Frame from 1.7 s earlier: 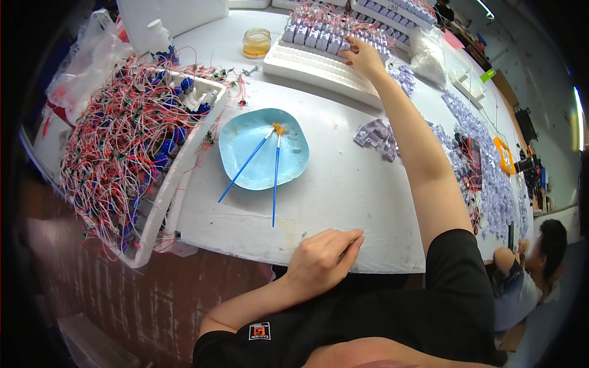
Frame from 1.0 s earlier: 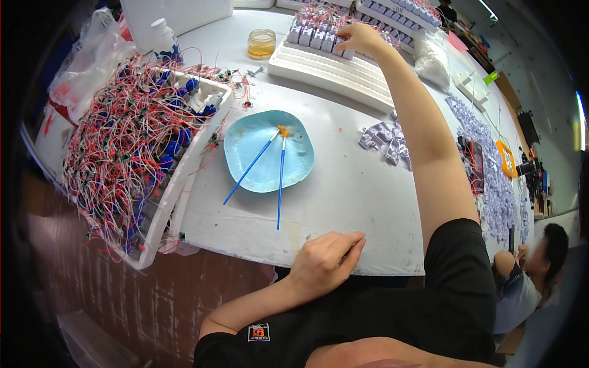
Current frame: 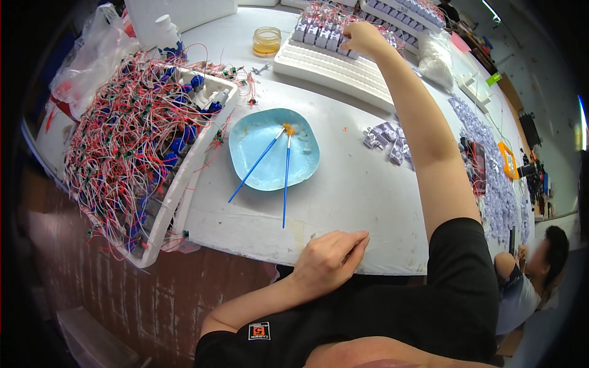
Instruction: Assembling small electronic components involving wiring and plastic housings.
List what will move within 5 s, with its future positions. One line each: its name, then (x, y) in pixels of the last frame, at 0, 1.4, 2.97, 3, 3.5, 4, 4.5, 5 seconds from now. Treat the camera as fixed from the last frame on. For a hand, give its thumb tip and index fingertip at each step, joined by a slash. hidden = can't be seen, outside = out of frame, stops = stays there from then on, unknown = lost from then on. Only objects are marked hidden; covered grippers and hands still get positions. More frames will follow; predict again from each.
wired motor assembly in lavender housing: hidden (478, 218) (462, 204) (462, 203) (442, 210) (435, 208) (449, 227) (410, 224)
left hand: (363, 243)/(365, 234) (381, 213)/(379, 203) (449, 209)/(460, 185) (450, 207)/(460, 183) (421, 214)/(434, 188) (420, 206)/(432, 181) (444, 226)/(450, 200) (393, 223)/(415, 193)
right hand: (344, 48)/(346, 36) (422, 246)/(431, 235) (416, 246)/(425, 234) (416, 246)/(424, 234) (418, 247)/(427, 236) (449, 235)/(463, 226) (451, 244)/(462, 234) (421, 246)/(429, 235)

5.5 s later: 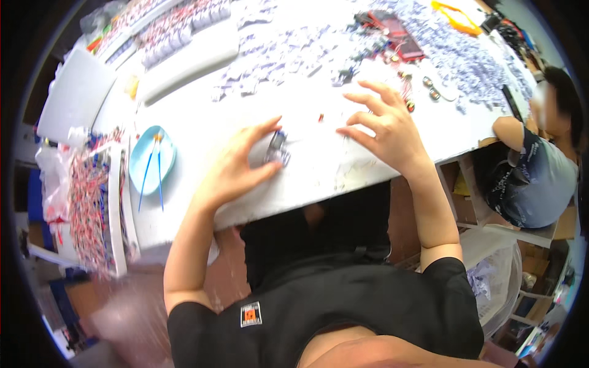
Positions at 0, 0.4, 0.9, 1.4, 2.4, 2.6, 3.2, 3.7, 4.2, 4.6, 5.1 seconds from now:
wired motor assembly in lavender housing: (278, 149) (279, 149) (279, 149) (279, 149) (279, 149) (279, 149) (279, 149) (279, 149) (261, 147) (265, 152) (267, 150)
lavender plastic housing cover: hidden hidden (275, 14) (275, 117) (269, 102) (272, 109) (264, 113) (262, 126) (250, 144) (249, 151) (247, 159)
left hand: (277, 167)/(277, 116) (235, 184)/(219, 154) (228, 188)/(222, 170) (269, 155)/(268, 117) unknown
right hand: (343, 129)/(356, 122) (338, 11)/(335, 6) (274, 21)/(270, 14) (284, 123)/(277, 111) (287, 83)/(271, 84) (289, 89)/(274, 89) (282, 94)/(263, 93) (270, 104)/(256, 109) (273, 131)/(265, 117) (283, 144)/(275, 130) (298, 145)/(286, 133)

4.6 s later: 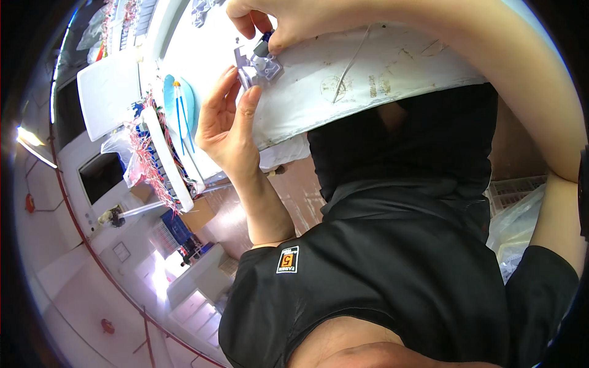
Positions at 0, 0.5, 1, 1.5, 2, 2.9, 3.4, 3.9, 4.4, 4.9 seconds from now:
wired motor assembly in lavender housing: (264, 59) (259, 58) (257, 60) (274, 59) (272, 48) (253, 27) (130, 16) hidden hidden hidden
lavender plastic housing cover: (244, 66) (248, 75) (251, 75) (261, 60) (262, 58) (246, 29) (125, 20) hidden hidden hidden
left hand: (254, 91)/(227, 74) (256, 92)/(231, 75) (275, 79)/(251, 59) (270, 88)/(256, 68) (264, 72)/(257, 53) (250, 41)/(233, 20) (128, 36)/(123, 23) (71, 51)/(70, 46) unknown
right hand: (274, 43)/(259, 29) (291, 38)/(275, 26) outside (258, 36)/(245, 38) (290, 39)/(273, 31) (266, 25)/(257, 11) (135, 31)/(147, 16) outside outside outside

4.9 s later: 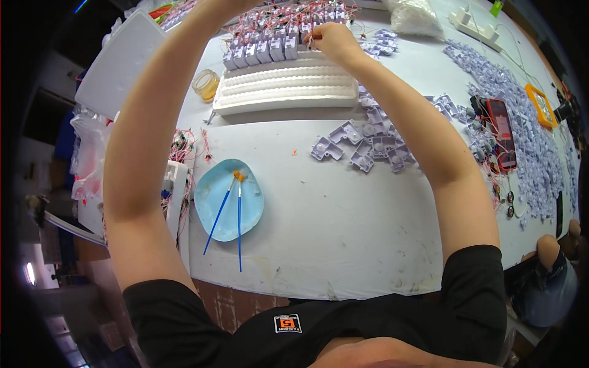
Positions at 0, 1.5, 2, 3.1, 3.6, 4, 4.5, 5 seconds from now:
wired motor assembly in lavender housing: hidden hidden hidden (294, 29) (283, 18) (275, 4) (300, 35) (285, 25)
lavender plastic housing cover: hidden hidden hidden (296, 28) (286, 16) (279, 2) (305, 34) (288, 23)
left hand: outside outside (286, 1)/outside (300, 36)/(287, 19) (289, 25)/(274, 13) (282, 10)/outside (306, 44)/(293, 28) (291, 32)/(280, 21)
right hand: (309, 43)/(309, 41) (314, 41)/(316, 40) (312, 34)/(312, 34) (304, 25)/(295, 23) (300, 13)/(301, 13) (290, 11)/(280, 14) (303, 28)/(297, 28) (309, 38)/(308, 36)

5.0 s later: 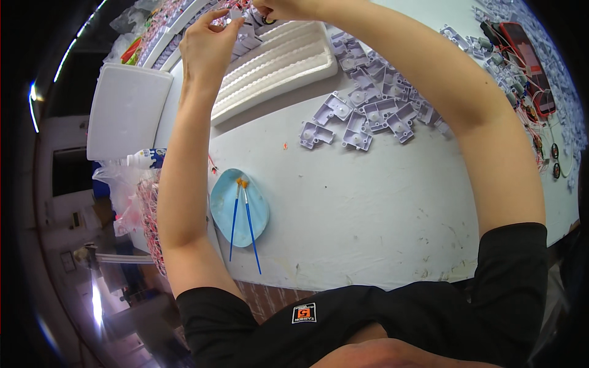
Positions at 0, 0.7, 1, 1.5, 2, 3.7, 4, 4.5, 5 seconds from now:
wired motor assembly in lavender housing: (236, 16) (240, 17) (240, 18) (237, 21) (238, 19) (237, 25) (235, 22) (226, 15) (255, 23)
lavender plastic housing cover: (235, 14) (237, 17) (238, 18) (234, 21) (235, 20) (233, 26) (230, 23) (222, 14) (254, 22)
left hand: (241, 21)/(227, 15) (241, 21)/(229, 16) (243, 24)/(229, 17) (237, 26)/(225, 19) (238, 24)/(228, 18) (241, 31)/(228, 23) (238, 27)/(225, 20) (230, 19)/(216, 13) (262, 27)/(247, 22)
right hand: (270, 16)/(269, 14) (270, 22)/(273, 16) (262, 28)/(265, 24) (264, 29)/(263, 29) (264, 31)/(264, 29) (269, 27)/(265, 26) (270, 29)/(267, 30) (259, 17)/(247, 13) (262, 15)/(256, 13)

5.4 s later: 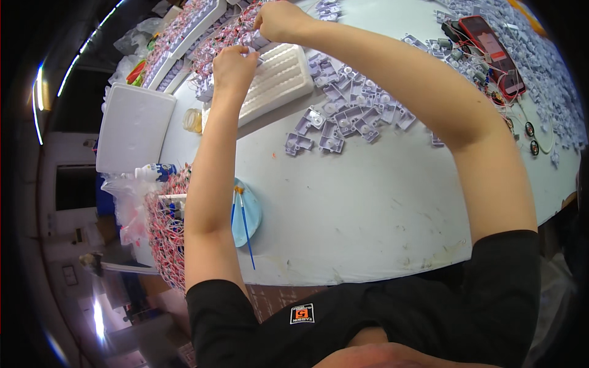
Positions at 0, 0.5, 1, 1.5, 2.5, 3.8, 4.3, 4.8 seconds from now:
wired motor assembly in lavender housing: (256, 59) (248, 71) stops
lavender plastic housing cover: (256, 59) (248, 71) stops
wired motor assembly in lavender housing: hidden (445, 129) (445, 129) (445, 129) (445, 129) (445, 129) (420, 154) (393, 220)
left hand: (255, 52)/(242, 48) (231, 46)/(226, 51) (305, 251)/(303, 229) (384, 233)/(384, 203) (382, 233)/(382, 205) (401, 258)/(410, 244) (393, 253)/(399, 238) (326, 255)/(321, 238)
right hand: (257, 31)/(252, 29) (387, 171)/(364, 170) (474, 208)/(482, 195) (478, 200)/(493, 189) (479, 198)/(489, 188) (485, 183)/(485, 167) (429, 151)/(426, 140) (429, 116)/(426, 101)

